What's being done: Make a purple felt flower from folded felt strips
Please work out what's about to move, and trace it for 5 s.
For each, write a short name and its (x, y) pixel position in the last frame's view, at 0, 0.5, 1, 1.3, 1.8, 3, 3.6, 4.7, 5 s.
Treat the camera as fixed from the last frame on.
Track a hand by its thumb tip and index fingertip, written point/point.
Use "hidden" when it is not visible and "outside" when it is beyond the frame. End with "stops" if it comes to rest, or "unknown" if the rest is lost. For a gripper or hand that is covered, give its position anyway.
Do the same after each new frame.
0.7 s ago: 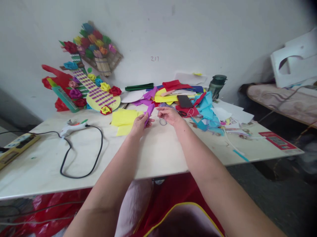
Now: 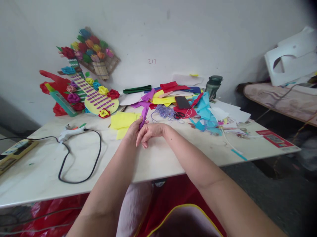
folded purple felt strip: (144, 115) (138, 108) (140, 110) (140, 110) (140, 111) (143, 115) (143, 116) (153, 126) (154, 127)
lavender yarn: (156, 116) (149, 115) (147, 122) (146, 122) (141, 125) (151, 123) (152, 119) (153, 122) (153, 122)
left hand: (143, 113)/(144, 123) (138, 110)/(138, 115) (138, 111)/(139, 117) (139, 112)/(139, 118) (138, 112)/(139, 117) (142, 114)/(144, 117) (142, 115)/(143, 118) (152, 126)/(148, 130) (153, 127)/(150, 131)
right hand: (143, 143)/(138, 145) (152, 115)/(150, 115) (148, 117)/(151, 122) (147, 126)/(151, 130) (144, 132)/(148, 135) (146, 120)/(144, 121) (149, 115)/(153, 118) (152, 120)/(153, 121) (152, 124)/(154, 124)

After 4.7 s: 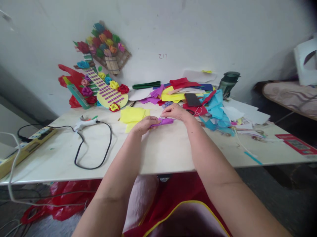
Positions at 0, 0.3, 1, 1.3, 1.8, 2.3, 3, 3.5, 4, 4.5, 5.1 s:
folded purple felt strip: (161, 122) (163, 123) (154, 110) (153, 110) (152, 110) (152, 110) (155, 113) (161, 121) (162, 120) (153, 111) (154, 112)
lavender yarn: (161, 118) (162, 118) (160, 114) (160, 114) (156, 113) (155, 114) (154, 117) (160, 117) (161, 117) (160, 114) (159, 114)
left hand: (161, 121)/(157, 125) (162, 122)/(159, 126) (154, 109)/(153, 112) (154, 110)/(154, 111) (153, 109)/(151, 112) (152, 108)/(150, 112) (154, 113)/(154, 114) (162, 122)/(158, 125) (161, 120)/(160, 122) (152, 111)/(152, 112) (153, 112)/(155, 113)
right hand: (161, 116)/(162, 117) (161, 119)/(163, 119) (157, 112)/(154, 112) (157, 111)/(154, 112) (158, 112)/(155, 111) (157, 112)/(154, 112) (157, 116)/(156, 118) (160, 116)/(160, 117) (162, 116)/(163, 118) (159, 110)/(158, 112) (155, 108)/(163, 113)

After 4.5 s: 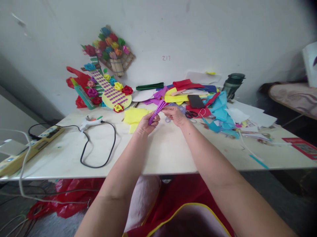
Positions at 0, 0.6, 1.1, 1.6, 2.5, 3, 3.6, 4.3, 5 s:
lavender yarn: (163, 115) (163, 115) (161, 115) (158, 116) (157, 117) (158, 117) (158, 116) (155, 116) (153, 117)
left hand: (156, 112)/(156, 113) (157, 113)/(158, 114) (159, 112)/(159, 115) (154, 110)/(155, 113) (154, 110)/(155, 114) (156, 111)/(155, 116) (156, 110)/(157, 115) (151, 107)/(149, 115) (148, 109)/(149, 116)
right hand: (162, 111)/(161, 113) (159, 110)/(166, 114) (158, 113)/(164, 117) (158, 116)/(160, 116) (159, 116)/(158, 118) (160, 115)/(158, 118) (158, 116)/(157, 118) (155, 116)/(153, 116) (155, 119)/(153, 121)

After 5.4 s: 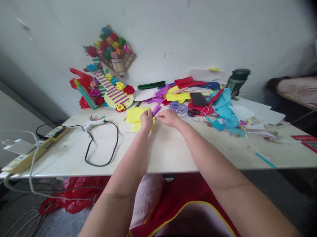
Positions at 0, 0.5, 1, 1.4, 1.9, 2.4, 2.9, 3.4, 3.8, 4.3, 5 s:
folded purple felt strip: (155, 112) (157, 117) (165, 122) (157, 113) (154, 111) (153, 112) (152, 113) (156, 113) (158, 114) (162, 113) (162, 113)
lavender yarn: (155, 117) (158, 117) (165, 116) (160, 115) (159, 115) (157, 116) (155, 117) (157, 117) (160, 116) (164, 116) (164, 116)
left hand: (149, 108)/(151, 116) (157, 114)/(155, 120) (165, 115)/(160, 120) (154, 106)/(156, 116) (150, 107)/(152, 115) (151, 108)/(151, 115) (147, 108)/(149, 116) (151, 106)/(151, 117) (157, 107)/(156, 118) (165, 115)/(161, 120) (165, 116)/(162, 121)
right hand: (157, 118)/(156, 120) (158, 117)/(158, 119) (164, 112)/(170, 115) (158, 109)/(163, 116) (158, 112)/(163, 115) (158, 114)/(160, 117) (154, 117)/(159, 122) (155, 117)/(161, 123) (158, 113)/(164, 121) (161, 113)/(166, 119) (161, 113)/(167, 118)

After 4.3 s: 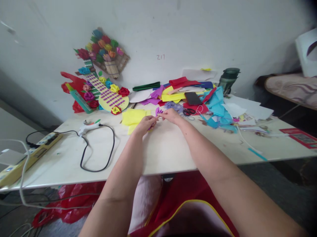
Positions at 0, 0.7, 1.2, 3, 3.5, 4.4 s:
folded purple felt strip: (158, 114) (157, 114) (156, 113) (164, 111) (155, 115) (151, 115)
left hand: (160, 116)/(157, 121) (160, 117)/(158, 122) (158, 111)/(157, 118) (165, 110)/(163, 118) (160, 117)/(155, 118) (153, 118)/(152, 117)
right hand: (156, 114)/(162, 120) (156, 114)/(163, 119) (161, 111)/(161, 115) (165, 114)/(165, 116) (164, 117)/(164, 119) (158, 115)/(159, 121)

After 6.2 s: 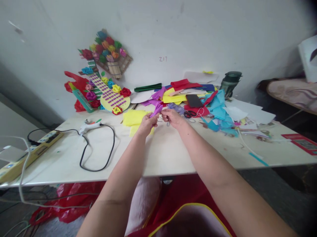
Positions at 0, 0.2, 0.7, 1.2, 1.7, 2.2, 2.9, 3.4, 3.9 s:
folded purple felt strip: (155, 113) (151, 112) (149, 112) (148, 114) (147, 116) (149, 117) (148, 117) (151, 116) (154, 115)
lavender yarn: (161, 118) (158, 116) (154, 116) (154, 117) (151, 117) (153, 119) (153, 118) (157, 115) (159, 115)
left hand: (160, 115)/(156, 117) (156, 113)/(152, 117) (154, 113)/(149, 118) (151, 114)/(147, 118) (149, 114)/(149, 115) (151, 115)/(150, 117) (150, 116)/(150, 115) (153, 115)/(153, 115) (158, 117)/(155, 112)
right hand: (160, 112)/(163, 114) (160, 109)/(162, 110) (155, 106)/(158, 112) (155, 107)/(156, 111) (153, 117)/(152, 119) (155, 122)/(151, 121) (156, 118)/(154, 121) (160, 113)/(159, 117) (160, 113)/(159, 118)

